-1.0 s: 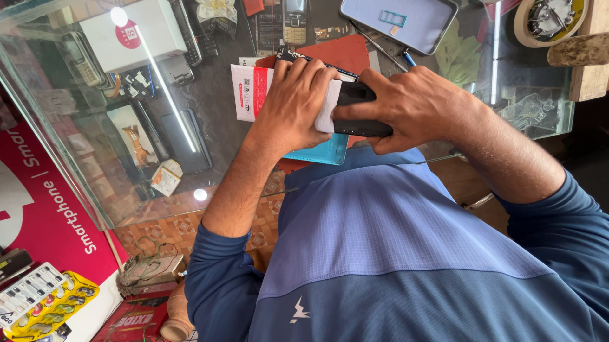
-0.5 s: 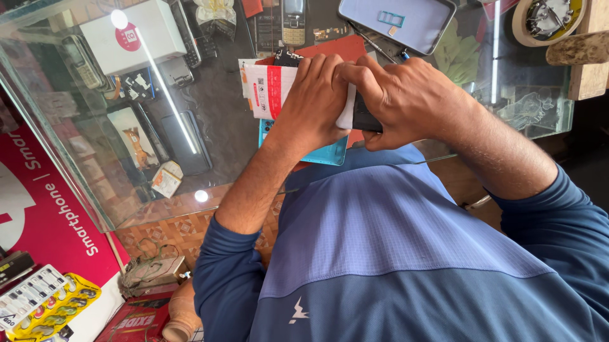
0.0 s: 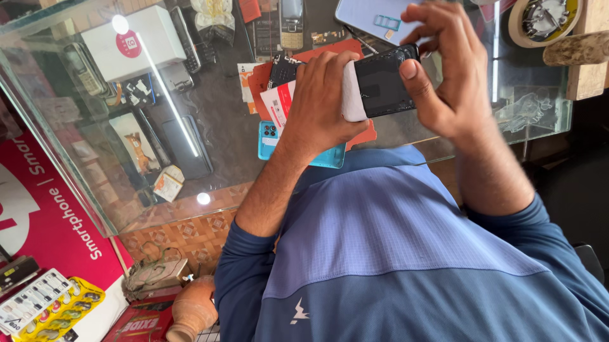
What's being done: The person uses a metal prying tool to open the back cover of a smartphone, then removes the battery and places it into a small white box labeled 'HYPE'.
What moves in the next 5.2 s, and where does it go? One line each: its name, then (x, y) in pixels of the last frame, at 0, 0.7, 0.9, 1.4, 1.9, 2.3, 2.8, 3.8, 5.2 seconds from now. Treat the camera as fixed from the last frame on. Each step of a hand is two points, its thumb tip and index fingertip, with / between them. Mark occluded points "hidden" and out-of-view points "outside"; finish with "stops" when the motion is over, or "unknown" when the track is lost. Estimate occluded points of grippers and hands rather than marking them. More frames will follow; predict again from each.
black phone screen: (381, 84) (381, 56) (394, 45) (430, 42) (411, 46) (419, 59) (412, 75) (430, 72) (381, 108)
white and red HYPE LCD sleeve: (304, 99) (304, 94) (364, 78) (409, 69) (397, 65) (402, 78) (392, 84) (405, 152) (379, 169)
left hand: (362, 122)/(355, 56) (378, 79)/(356, 22) (405, 75)/(366, 10) (454, 74)/(425, 11) (431, 77)/(405, 26) (436, 92)/(414, 26) (409, 93)/(397, 51) (356, 127)/(437, 138) (377, 134)/(416, 134)
right hand: (393, 70)/(416, 12) (371, 70)/(411, 16) (404, 62)/(421, 8) (443, 59)/(457, 36) (423, 71)/(428, 47) (421, 81)/(442, 59) (420, 96)/(429, 80) (428, 94)/(434, 52) (384, 130)/(372, 97)

